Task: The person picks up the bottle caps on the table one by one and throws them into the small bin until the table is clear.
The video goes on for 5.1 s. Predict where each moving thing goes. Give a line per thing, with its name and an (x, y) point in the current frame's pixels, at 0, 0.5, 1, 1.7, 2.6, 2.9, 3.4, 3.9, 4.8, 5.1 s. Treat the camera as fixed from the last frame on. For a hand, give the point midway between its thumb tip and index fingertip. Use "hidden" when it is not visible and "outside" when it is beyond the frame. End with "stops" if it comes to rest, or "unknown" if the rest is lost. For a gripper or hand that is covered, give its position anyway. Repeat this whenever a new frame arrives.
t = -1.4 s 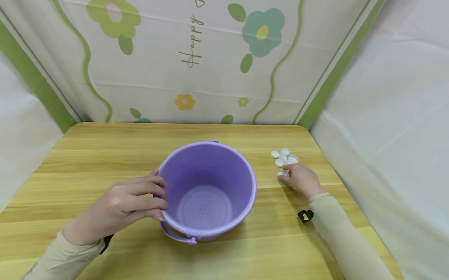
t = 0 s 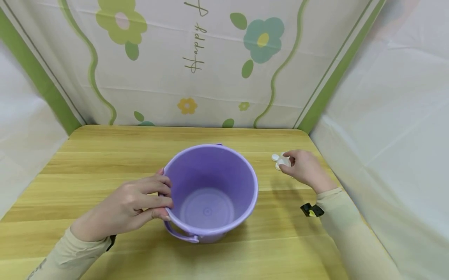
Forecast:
white bottle cap: (284, 162) (278, 148) (260, 142) (225, 153) (208, 167) (206, 169) (202, 179) (222, 197) stops
right hand: (284, 162) (277, 148) (259, 142) (223, 153) (205, 169) (203, 171) (201, 173) (205, 166) (261, 136) (282, 141)

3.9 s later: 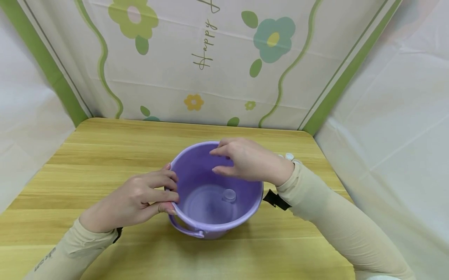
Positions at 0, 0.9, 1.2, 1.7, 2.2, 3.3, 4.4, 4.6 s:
large white bottle cap: hidden (298, 164) (298, 164) (298, 164) (298, 164) (298, 163) (303, 161) (305, 157)
right hand: (212, 164) (268, 136) (289, 141) (305, 156) (304, 165) (297, 165) (302, 161) (304, 156)

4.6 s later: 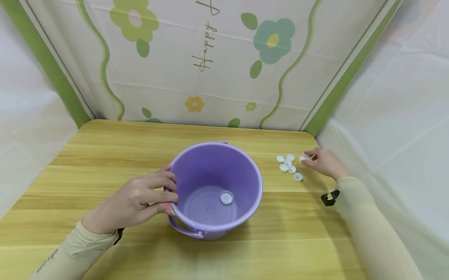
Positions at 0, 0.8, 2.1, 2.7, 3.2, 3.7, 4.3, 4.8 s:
large white bottle cap: (305, 159) (299, 149) (261, 152) (239, 165) (220, 176) (207, 181) (214, 218) (214, 218)
right hand: (305, 157) (298, 148) (261, 153) (237, 166) (218, 179) (205, 184) (207, 186) (224, 164)

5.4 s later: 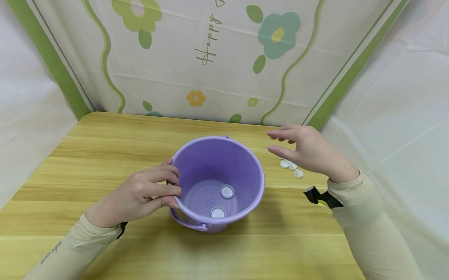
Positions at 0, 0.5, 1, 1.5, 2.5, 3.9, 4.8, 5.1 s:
right hand: (269, 142) (282, 151) (290, 157) (297, 164) (298, 170) stops

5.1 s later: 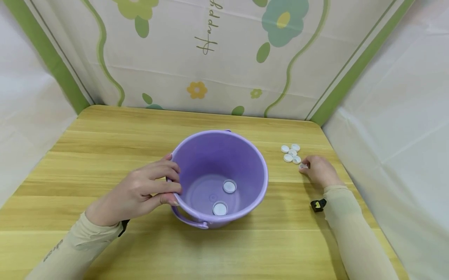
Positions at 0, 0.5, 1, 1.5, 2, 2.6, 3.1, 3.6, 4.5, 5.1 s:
small white bottle cap: (303, 166) (303, 166) (305, 167) (300, 161) (293, 157) (283, 156) (275, 152) (265, 146) (235, 153) (228, 151)
right hand: (302, 168) (303, 167) (304, 167) (300, 161) (291, 159) (283, 156) (274, 154) (263, 147) (231, 154) (225, 152)

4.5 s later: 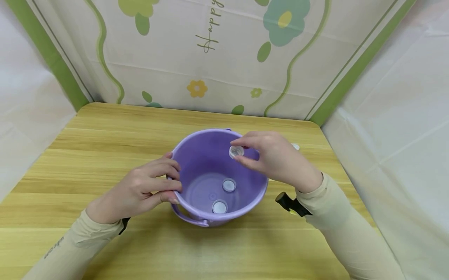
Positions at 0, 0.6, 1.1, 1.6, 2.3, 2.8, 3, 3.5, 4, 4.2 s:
small white bottle cap: (236, 152) (230, 149) (229, 145) (227, 145) (225, 146) (210, 195) stops
right hand: (232, 153) (226, 151) (225, 147) (224, 148) (220, 148) (220, 148) (223, 144) (261, 127) (285, 136) (290, 138)

